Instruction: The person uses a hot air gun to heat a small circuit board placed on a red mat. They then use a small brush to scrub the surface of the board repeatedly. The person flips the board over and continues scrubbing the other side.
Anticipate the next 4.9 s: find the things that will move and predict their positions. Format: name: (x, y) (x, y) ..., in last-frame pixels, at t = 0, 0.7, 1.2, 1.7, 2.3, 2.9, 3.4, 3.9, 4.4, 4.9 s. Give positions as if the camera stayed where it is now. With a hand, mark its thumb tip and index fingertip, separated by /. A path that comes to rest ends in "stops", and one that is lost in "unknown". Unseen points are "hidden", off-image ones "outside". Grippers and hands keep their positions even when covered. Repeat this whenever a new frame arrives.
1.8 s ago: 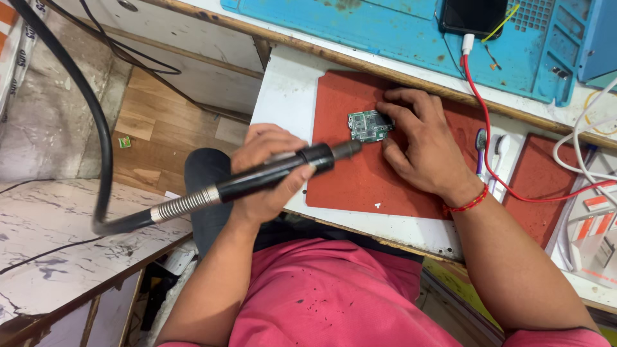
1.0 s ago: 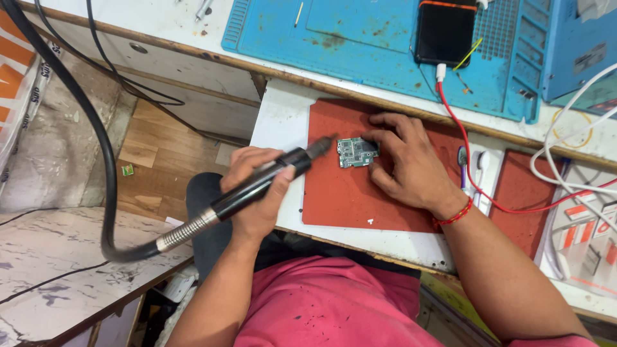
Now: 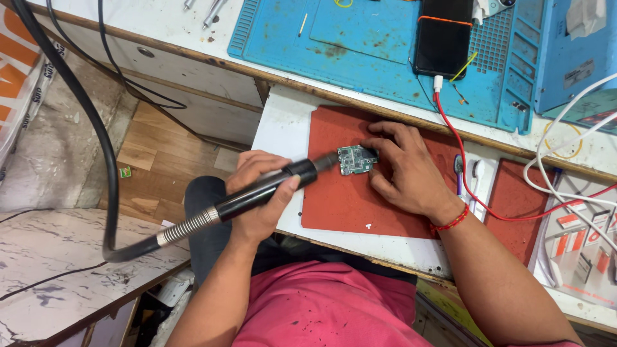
left hand: (299, 180)/(287, 166) (293, 176)/(281, 162) (294, 176)/(280, 161) (286, 172)/(275, 159) (305, 196)/(296, 175) (300, 179)/(286, 165) (297, 175)/(283, 160) (305, 181)/(291, 163) (304, 182)/(291, 164) (298, 188)/(285, 173)

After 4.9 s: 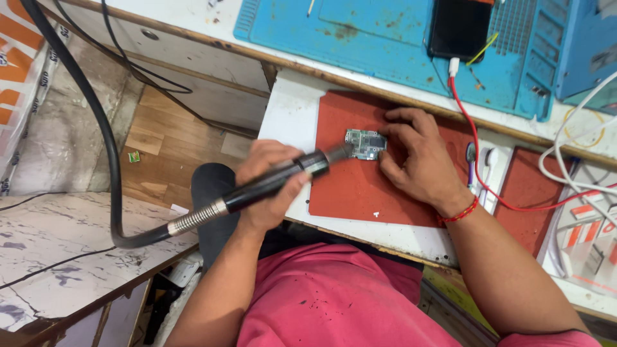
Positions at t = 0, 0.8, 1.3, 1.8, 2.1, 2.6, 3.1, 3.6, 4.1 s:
black hot air gun handpiece: (272, 181) (277, 179) (300, 184) outside outside outside stops
small green circuit board: (365, 145) (365, 147) (360, 138) (360, 138) (360, 138) (360, 138) (353, 146) (351, 146) (349, 153)
purple toothbrush: (470, 173) (470, 173) (470, 173) (470, 173) (442, 185) (424, 187) (381, 174) (359, 160) (364, 153)
left hand: (306, 175)/(294, 160) (312, 173)/(304, 160) (287, 194)/(289, 172) (103, 30)/(137, 13) outside outside (349, 161)/(345, 138) (344, 166)/(338, 136) (344, 173)/(331, 146)
right hand: (384, 155)/(384, 131) (374, 163)/(372, 132) (346, 177)/(327, 150) (414, 195)/(439, 173) (432, 204)/(461, 188) (429, 207)/(432, 198) (392, 193)/(385, 165) (379, 195)/(363, 158) (379, 184)/(368, 154)

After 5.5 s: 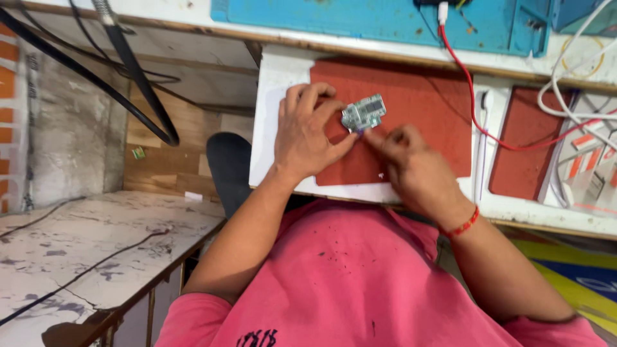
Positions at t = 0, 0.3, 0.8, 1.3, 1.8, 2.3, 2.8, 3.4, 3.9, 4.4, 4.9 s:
purple toothbrush: (362, 133) (369, 128) (385, 113) (371, 122) (386, 111) (372, 116) (361, 127) (381, 122) (369, 116) (371, 119) (388, 112)
right hand: (389, 159)/(365, 132) (396, 156)/(375, 128) (410, 147)/(391, 112) (398, 158)/(376, 126) (409, 143)/(393, 112) (400, 152)/(378, 119) (394, 159)/(367, 130) (410, 150)/(390, 114) (395, 153)/(373, 115) (397, 151)/(376, 118) (414, 145)/(396, 111)

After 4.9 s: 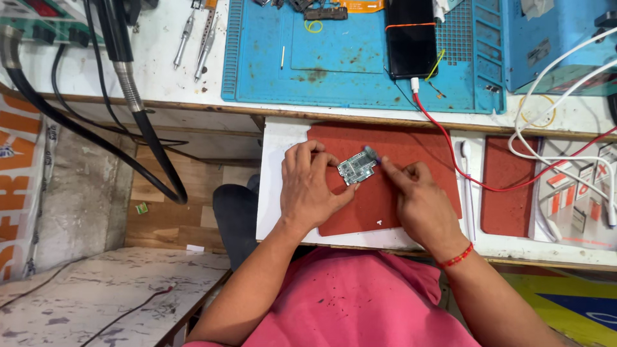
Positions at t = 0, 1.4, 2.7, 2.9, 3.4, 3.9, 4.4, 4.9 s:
small green circuit board: (358, 167) (356, 168) (351, 165) (348, 165) (342, 160) (346, 162) (350, 161) (352, 160)
purple toothbrush: (379, 161) (360, 179) (344, 161) (356, 173) (349, 157) (350, 164) (349, 171) (357, 154)
left hand: (353, 188)/(335, 166) (353, 188)/(336, 167) (342, 184)/(328, 155) (343, 187)/(327, 157) (336, 181)/(322, 159) (338, 184)/(321, 162) (342, 183)/(325, 163) (343, 183)/(326, 164)
right hand: (405, 189)/(386, 159) (391, 203)/(368, 174) (374, 189)/(351, 163) (382, 196)/(359, 168) (378, 193)/(352, 165) (382, 187)/(351, 166) (395, 183)/(357, 165) (399, 177)/(361, 160)

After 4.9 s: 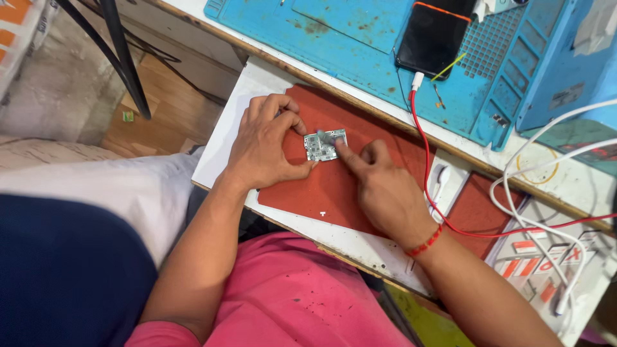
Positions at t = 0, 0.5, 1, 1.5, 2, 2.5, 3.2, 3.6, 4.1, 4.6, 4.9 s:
purple toothbrush: (334, 141) (334, 143) (343, 144) (328, 149) (322, 152) (334, 151) (336, 145) (338, 145) (347, 139) (323, 152) (327, 149)
left hand: (308, 165)/(298, 137) (310, 168)/(298, 141) (310, 160)/(297, 129) (310, 159)/(300, 130) (311, 162)/(302, 134) (316, 160)/(310, 128) (313, 159)/(308, 127) (311, 157)/(306, 132) (310, 157)/(304, 130) (308, 167)/(299, 138) (312, 167)/(302, 137)
right hand: (365, 181)/(336, 148) (361, 181)/(335, 149) (366, 191)/(342, 153) (351, 186)/(333, 151) (352, 188)/(334, 151) (362, 181)/(347, 145) (357, 181)/(342, 144) (362, 183)/(348, 146) (357, 180)/(344, 144) (339, 192)/(328, 156) (347, 186)/(339, 150)

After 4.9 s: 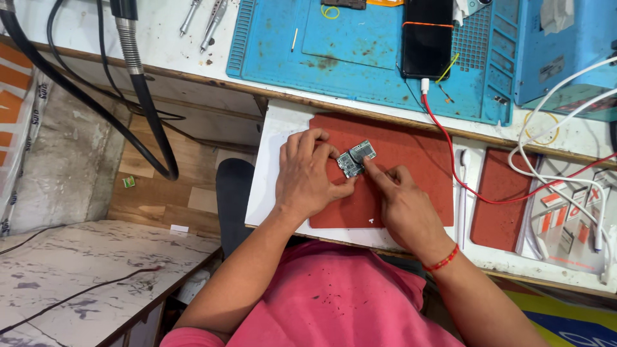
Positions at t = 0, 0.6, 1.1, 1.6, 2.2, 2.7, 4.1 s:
small green circuit board: (356, 158) (357, 153) (359, 159) (359, 158) (363, 164) stops
purple toothbrush: (360, 162) (360, 147) (358, 163) (355, 171) (381, 153) (375, 156) (351, 164)
right hand: (388, 191)/(370, 160) (389, 194)/(369, 159) (385, 194)/(363, 165) (390, 196)/(367, 167) (405, 185)/(381, 158) (409, 188)/(379, 165) (399, 198)/(364, 168)

